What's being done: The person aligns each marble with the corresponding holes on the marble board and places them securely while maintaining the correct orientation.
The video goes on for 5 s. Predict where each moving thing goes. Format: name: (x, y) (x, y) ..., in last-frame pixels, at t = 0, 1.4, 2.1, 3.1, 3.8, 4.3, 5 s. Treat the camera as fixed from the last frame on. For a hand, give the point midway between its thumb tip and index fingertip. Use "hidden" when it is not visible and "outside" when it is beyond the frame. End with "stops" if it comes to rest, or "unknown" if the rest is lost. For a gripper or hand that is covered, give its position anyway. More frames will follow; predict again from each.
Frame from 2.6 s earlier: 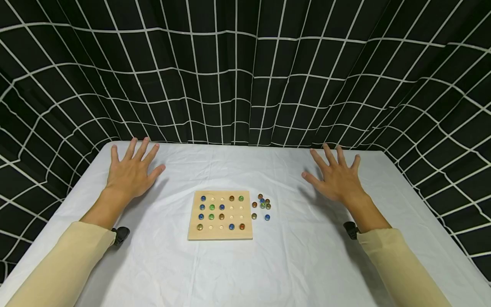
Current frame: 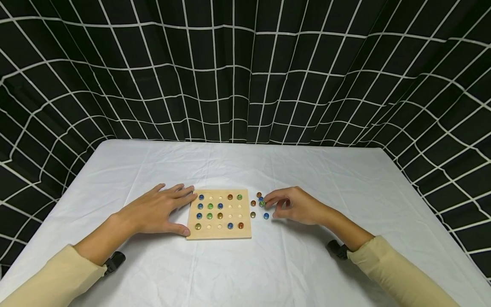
light blue glass marble: (266, 216) (265, 215) (253, 209) (241, 214) stops
right hand: (272, 211) (268, 216) (257, 209) (244, 214) (258, 212) stops

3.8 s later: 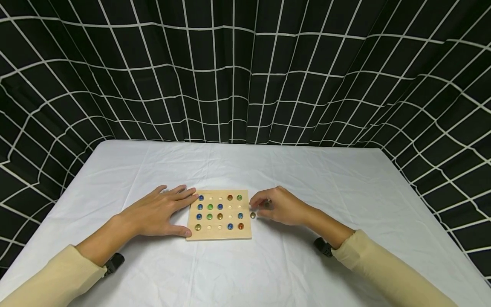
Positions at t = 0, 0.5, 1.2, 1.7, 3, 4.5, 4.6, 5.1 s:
olive glass marble: (252, 216) (252, 216) (252, 213) (248, 207) (240, 206) stops
right hand: (258, 212) (257, 215) (255, 214) (252, 206) (247, 201) (269, 199) (269, 198) (258, 198)

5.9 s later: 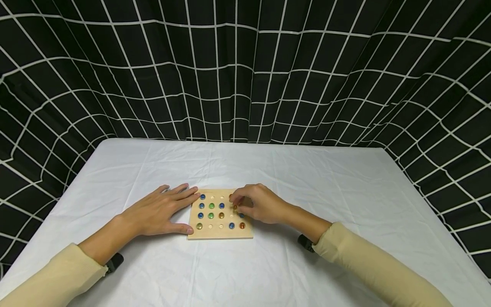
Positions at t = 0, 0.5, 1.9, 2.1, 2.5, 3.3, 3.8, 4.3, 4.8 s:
olive glass marble: (268, 205) (268, 205) (268, 205) (268, 205) (268, 204) (268, 204) (266, 201) (252, 201) (237, 204)
right hand: (238, 208) (234, 214) (268, 195) (269, 199) (269, 202) (270, 203) (269, 201) (255, 198) (241, 202)

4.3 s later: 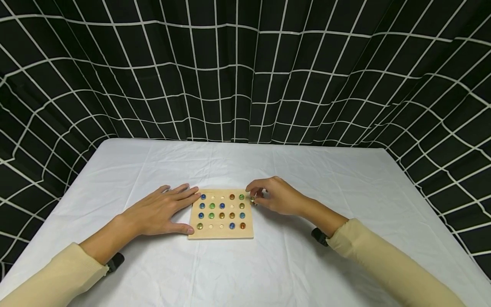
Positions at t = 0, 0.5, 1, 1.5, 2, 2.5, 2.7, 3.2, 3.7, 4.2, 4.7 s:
olive glass marble: (252, 201) (238, 204) (232, 205) stops
amber glass marble: (261, 195) (261, 195) (261, 195) (261, 195) (261, 195) (261, 195) (261, 195) (261, 194) (260, 194) (255, 193) (242, 202)
right hand: (255, 198) (241, 202) (235, 206) (234, 206) (248, 192) (263, 189) (265, 189) (264, 193) (264, 193) (257, 193) (243, 203)

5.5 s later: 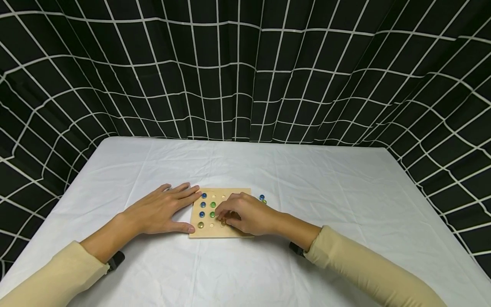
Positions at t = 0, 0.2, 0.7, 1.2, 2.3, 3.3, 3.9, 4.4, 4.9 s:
light blue glass marble: (262, 197) (262, 197) (262, 197) hidden (262, 197) (249, 198) (226, 213) (215, 221) (212, 224)
right hand: (224, 220) (222, 223) (224, 220) (247, 197) (265, 197) (251, 197) (228, 214) (217, 221) (214, 224)

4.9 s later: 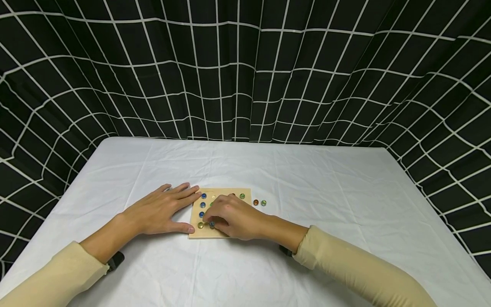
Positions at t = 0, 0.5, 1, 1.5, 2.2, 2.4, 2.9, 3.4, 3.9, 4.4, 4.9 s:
green glass marble: (264, 203) (264, 203) hidden hidden (264, 202) (264, 202) (261, 198) (251, 193) (237, 192) (225, 194) (223, 195)
right hand: (214, 225) (218, 214) (240, 196) (261, 198) (266, 202) (266, 202) (264, 199) (254, 192) (240, 192) (228, 194) (224, 195)

